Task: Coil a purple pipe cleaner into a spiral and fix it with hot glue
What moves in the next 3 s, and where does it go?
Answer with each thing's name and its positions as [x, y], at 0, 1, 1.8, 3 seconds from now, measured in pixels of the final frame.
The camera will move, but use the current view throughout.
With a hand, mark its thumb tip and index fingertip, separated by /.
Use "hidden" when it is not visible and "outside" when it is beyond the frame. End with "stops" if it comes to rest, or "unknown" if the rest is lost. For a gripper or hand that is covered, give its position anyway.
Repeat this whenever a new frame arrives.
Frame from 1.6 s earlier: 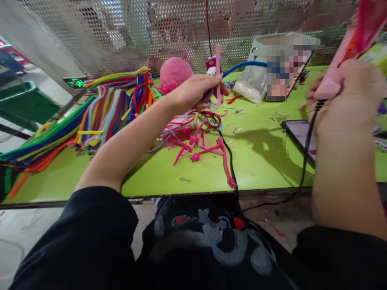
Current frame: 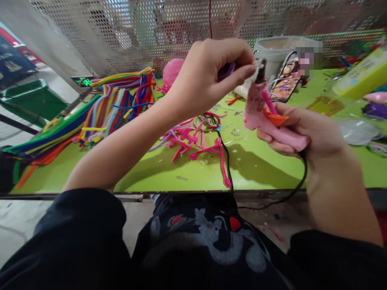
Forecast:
pink hot glue gun: [266, 117] [304, 118] [317, 55] [280, 74]
purple pipe cleaner: [226, 71] hidden [196, 95] [237, 111]
left hand: [257, 63]/[251, 77] [256, 102]/[246, 114] [196, 84]/[214, 98] [240, 92]/[246, 111]
right hand: [271, 128]/[263, 114] [307, 127]/[319, 115] [283, 59]/[291, 70] [235, 107]/[250, 103]

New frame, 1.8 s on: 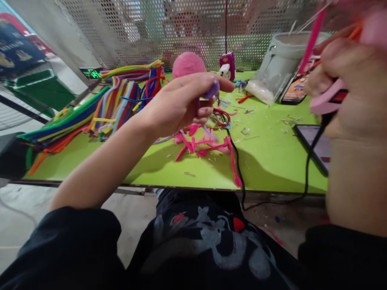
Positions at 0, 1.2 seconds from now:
pink hot glue gun: [357, 48] [306, 69]
purple pipe cleaner: [212, 89] [252, 108]
left hand: [214, 77]/[231, 93] [257, 88]/[261, 109]
right hand: [314, 53]/[322, 65] [251, 104]/[267, 101]

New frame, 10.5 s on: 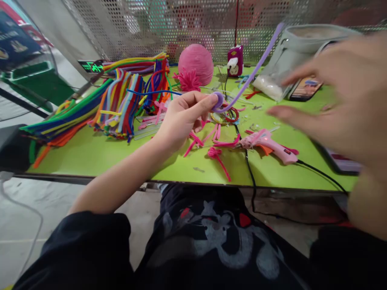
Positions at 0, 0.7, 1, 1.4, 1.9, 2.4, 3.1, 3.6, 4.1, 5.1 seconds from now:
purple pipe cleaner: [219, 101] [229, 120] [230, 126] [232, 117] [229, 119] [230, 123] [231, 130] [229, 132] [233, 126] [228, 130]
left hand: [220, 95]/[206, 113] [234, 116]/[214, 127] [236, 124]/[215, 131] [239, 110]/[228, 128] [236, 116]/[221, 131] [244, 125]/[222, 137] [246, 138]/[220, 141] [234, 136]/[219, 132] [243, 130]/[227, 133] [230, 132]/[220, 137]
right hand: [254, 122]/[257, 90] [238, 129]/[244, 123] [238, 136]/[244, 126] [235, 131]/[241, 123] [235, 132]/[240, 125] [238, 140]/[241, 127] [235, 137]/[235, 133] [230, 134]/[233, 137] [234, 123]/[236, 126] [236, 132]/[236, 123]

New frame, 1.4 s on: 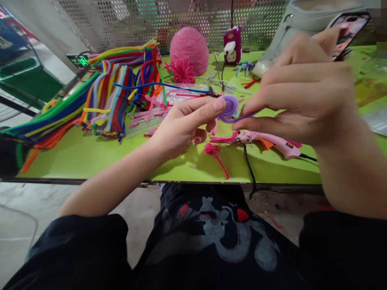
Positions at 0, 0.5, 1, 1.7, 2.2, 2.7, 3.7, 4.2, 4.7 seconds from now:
purple pipe cleaner: [228, 108] [225, 110] [226, 116] [227, 123] [225, 125] [229, 118] [223, 123] [222, 135] [223, 112]
left hand: [235, 99]/[223, 121] [232, 106]/[216, 125] [241, 117]/[218, 132] [243, 132]/[215, 136] [230, 131]/[214, 126] [240, 123]/[222, 127] [225, 125]/[215, 131] [222, 139]/[213, 141] [230, 121]/[221, 129]
right hand: [231, 124]/[239, 114] [231, 125]/[237, 117] [234, 135]/[239, 119] [231, 131]/[231, 126] [225, 128]/[230, 131] [230, 115]/[233, 118] [232, 125]/[232, 115] [226, 137]/[228, 138] [223, 117]/[228, 120]

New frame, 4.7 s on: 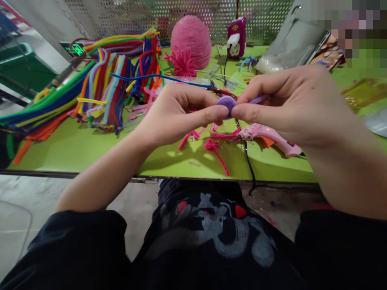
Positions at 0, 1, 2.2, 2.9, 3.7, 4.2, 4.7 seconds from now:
pink hot glue gun: [270, 135] [270, 135] [270, 135] [270, 135] hidden hidden [327, 108]
purple pipe cleaner: [227, 106] [221, 105] [229, 89] [229, 84] [236, 147] stops
left hand: [234, 115]/[224, 124] [228, 117]/[212, 122] [227, 96]/[222, 105] [224, 87]/[223, 101] [243, 150]/[234, 151] [228, 129]/[229, 132] [219, 162]/[239, 154]
right hand: [226, 111]/[231, 114] [219, 100]/[222, 112] [226, 76]/[240, 102] [229, 72]/[227, 92] unknown

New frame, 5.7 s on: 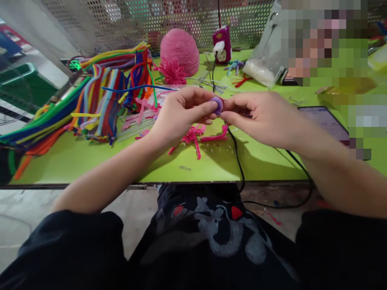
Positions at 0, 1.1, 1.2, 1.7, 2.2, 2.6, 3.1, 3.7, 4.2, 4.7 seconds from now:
purple pipe cleaner: [216, 106] [218, 132] [218, 135] [217, 140] [214, 119] [212, 121] [215, 137] [220, 124] [223, 124] [212, 156]
left hand: [217, 102]/[217, 102] [220, 129]/[214, 134] [217, 132]/[212, 138] [217, 135]/[210, 143] [211, 99]/[213, 120] [220, 127]/[214, 131] [221, 149]/[215, 152] [228, 136]/[222, 138] [230, 133]/[218, 138] [203, 139]/[205, 141]
right hand: [217, 119]/[221, 121] [221, 130]/[221, 134] [223, 132]/[221, 137] [220, 135]/[221, 140] [225, 118]/[225, 123] [225, 117]/[224, 122] [220, 136]/[223, 142] [222, 124]/[227, 129] [226, 126]/[232, 132] [220, 157]/[230, 165]

